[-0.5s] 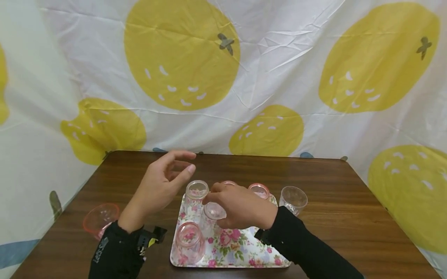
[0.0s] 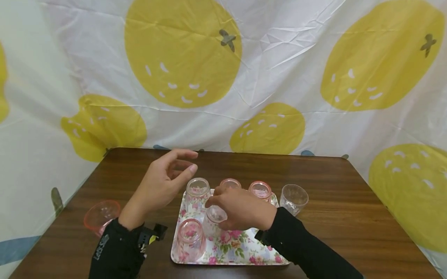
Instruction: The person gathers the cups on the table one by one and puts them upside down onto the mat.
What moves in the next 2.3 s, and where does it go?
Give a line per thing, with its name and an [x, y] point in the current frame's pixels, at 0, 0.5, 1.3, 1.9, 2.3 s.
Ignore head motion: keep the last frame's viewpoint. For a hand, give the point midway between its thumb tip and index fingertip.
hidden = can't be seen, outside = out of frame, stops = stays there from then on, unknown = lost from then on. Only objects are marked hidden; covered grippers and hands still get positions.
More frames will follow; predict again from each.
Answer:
left hand: [195, 161] [193, 163] [168, 178] [146, 196] [133, 199]
right hand: [211, 211] [211, 210] [213, 210] [221, 204] [226, 200]

